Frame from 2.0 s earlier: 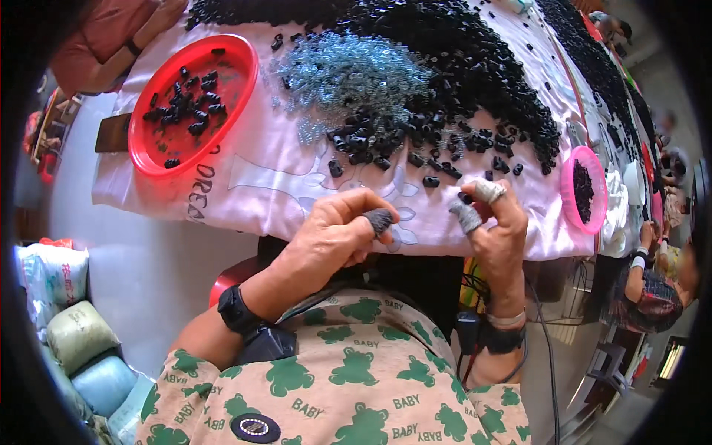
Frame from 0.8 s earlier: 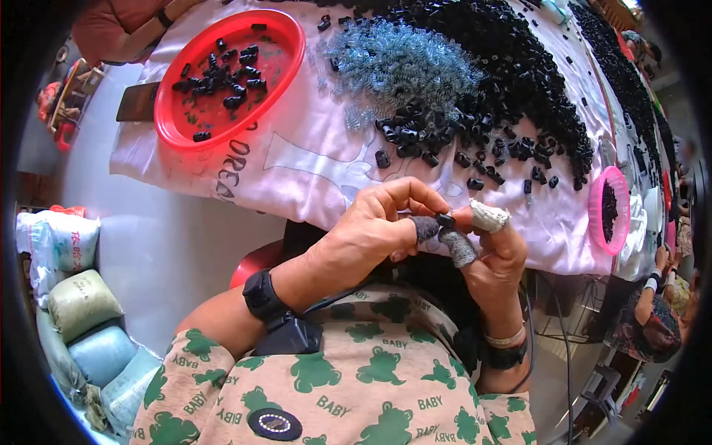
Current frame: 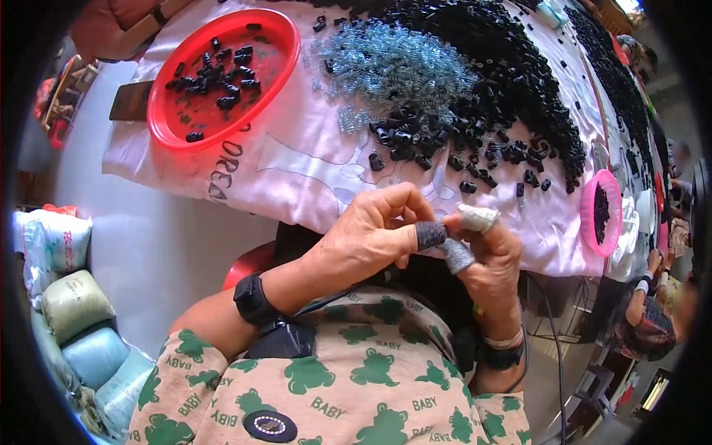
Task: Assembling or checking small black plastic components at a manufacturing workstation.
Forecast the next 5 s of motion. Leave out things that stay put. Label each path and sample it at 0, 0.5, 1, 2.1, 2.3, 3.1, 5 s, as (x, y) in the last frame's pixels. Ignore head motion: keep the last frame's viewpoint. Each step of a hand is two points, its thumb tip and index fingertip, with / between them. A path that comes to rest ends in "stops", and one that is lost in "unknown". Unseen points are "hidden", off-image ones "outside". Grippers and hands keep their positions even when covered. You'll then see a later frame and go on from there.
black plastic housing: (443, 230) (423, 224) (424, 224) (425, 224) stops
left hand: (436, 235)/(435, 226) (422, 232)/(422, 226) (424, 231)/(423, 226) (422, 234)/(425, 225) (425, 235)/(425, 226) (417, 234)/(427, 225) (425, 229)/(429, 223)
right hand: (443, 244)/(447, 221) (471, 223)/(476, 205) (509, 200)/(511, 166) (509, 208)/(496, 176) (485, 196)/(475, 170) (459, 178)/(468, 164) (451, 237)/(446, 211)

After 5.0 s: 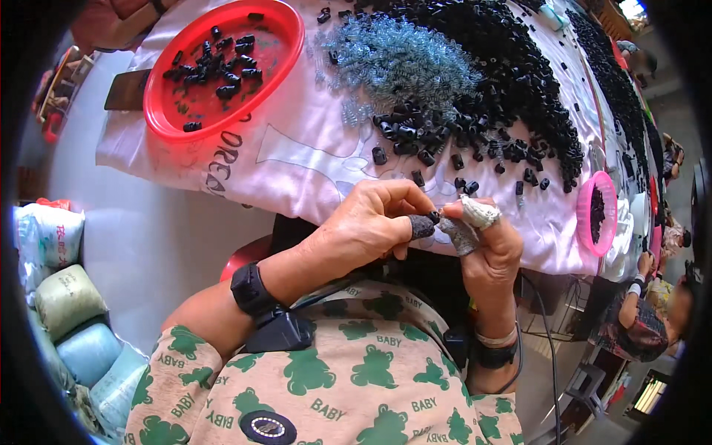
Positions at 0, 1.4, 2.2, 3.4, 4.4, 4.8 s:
black plastic housing: (434, 218) (426, 201) (428, 204) (435, 213) (436, 218) (436, 210)
small black plastic insert: hidden (481, 197) hidden (445, 205) (439, 211) hidden
left hand: (430, 224)/(433, 218) (424, 206)/(424, 204) (419, 211)/(424, 207) (429, 218)/(433, 214) (425, 225)/(432, 219) (423, 218)/(428, 215)
right hand: (454, 232)/(450, 207) (469, 204)/(481, 180) (464, 204)/(468, 184) (452, 215)/(453, 197) (438, 233)/(446, 207) (427, 243)/(442, 204)

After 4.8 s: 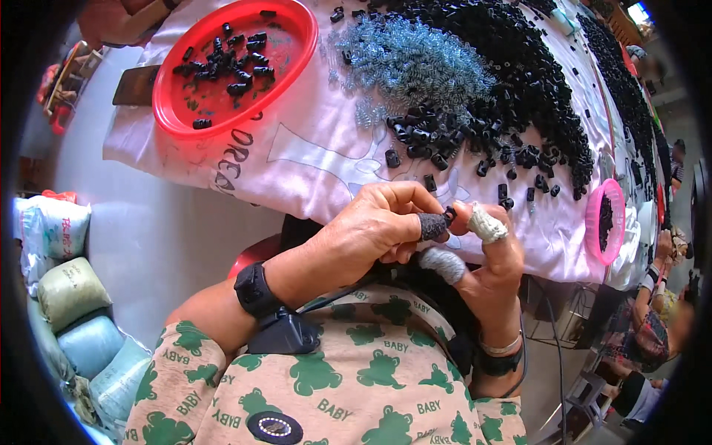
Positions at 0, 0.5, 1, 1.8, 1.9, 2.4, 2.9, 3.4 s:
black plastic housing: (448, 216) (453, 223) (446, 224) (447, 224) (447, 225) (448, 223) (459, 231) (450, 234)
left hand: (436, 224)/(440, 220) (441, 228)/(444, 226) (435, 228)/(443, 224) (431, 232)/(440, 233) (434, 231)/(441, 233) (438, 228)/(443, 232) (439, 226)/(452, 240) (442, 240)/(445, 229)

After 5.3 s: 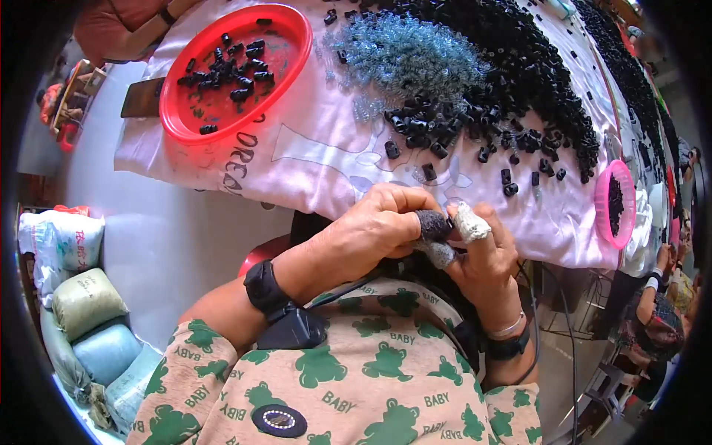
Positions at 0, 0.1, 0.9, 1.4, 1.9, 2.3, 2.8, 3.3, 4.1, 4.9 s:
black plastic housing: (428, 171) (428, 171) (428, 171) (428, 171) (428, 171) (437, 181) (462, 201) (440, 206) (433, 200) (396, 155)
left hand: (439, 224)/(444, 232) (438, 224)/(443, 234) (433, 226)/(446, 222) (291, 93)/(319, 101) (382, 154)/(398, 162) (391, 159)/(403, 167) (433, 202)/(439, 203) (435, 220)/(438, 199) (430, 210)/(436, 187) (378, 176)/(387, 149)
right hand: (438, 240)/(450, 213) (435, 243)/(447, 216) (438, 241)/(449, 204) (458, 213)/(460, 186) (464, 202)/(450, 155) (457, 196)/(447, 167) (463, 219)/(474, 204) (450, 226)/(456, 206) (453, 229)/(454, 201) (459, 209)/(446, 163)

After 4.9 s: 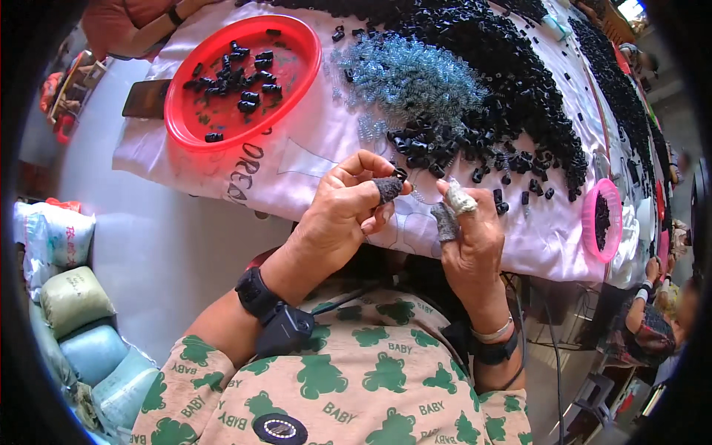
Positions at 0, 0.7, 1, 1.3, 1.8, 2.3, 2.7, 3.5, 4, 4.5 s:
black plastic housing: (399, 175) (425, 203) (437, 226) (437, 224) (430, 217) (430, 214) (425, 213) (416, 211) stops
small bluish coil spring: hidden (440, 204) (451, 218) (443, 218) hidden hidden hidden hidden hidden hidden
black plastic housing: hidden hidden hidden hidden hidden hidden hidden (471, 182) (450, 196) (450, 196)
left hand: (381, 193)/(390, 167) (414, 212)/(425, 198) (429, 232)/(438, 220) (429, 235)/(438, 220) (422, 225)/(431, 218) (421, 224)/(431, 216) (418, 219)/(427, 210) (402, 217)/(413, 210) (407, 210)/(412, 208) (406, 210)/(411, 205)
right hand: (454, 225)/(443, 182) (441, 214)/(448, 202) (459, 219)/(463, 202) (451, 220)/(453, 204) (454, 240)/(439, 211) (455, 239)/(443, 208) (442, 241)/(434, 209) (481, 198)/(476, 175) (491, 212)/(483, 181) (474, 214)/(466, 192)

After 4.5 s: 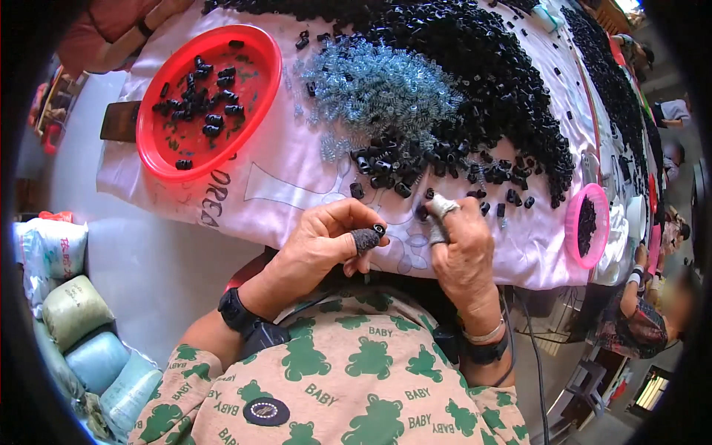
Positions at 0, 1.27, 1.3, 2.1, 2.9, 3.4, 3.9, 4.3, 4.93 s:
black plastic housing: (378, 230) (382, 231) (383, 232) (396, 245) (398, 245) (399, 246) (401, 240) (399, 246) (402, 252)
small black plastic insert: hidden (450, 217) (450, 216) (433, 228) (409, 241) (405, 243) (406, 236) hidden hidden
left hand: (370, 232)/(377, 226) (376, 237)/(382, 229) (376, 237)/(382, 229) (387, 250)/(397, 242) (389, 249)/(398, 243) (389, 249)/(396, 242) (394, 244)/(398, 236) (391, 245)/(397, 241) (392, 252)/(400, 247)
right hand: (446, 228)/(437, 206) (457, 233)/(464, 216) (456, 231)/(462, 215) (440, 244)/(436, 222) (423, 252)/(417, 230) (414, 258)/(409, 231) (403, 256)/(406, 224) (400, 258)/(403, 230) (398, 265)/(405, 235)

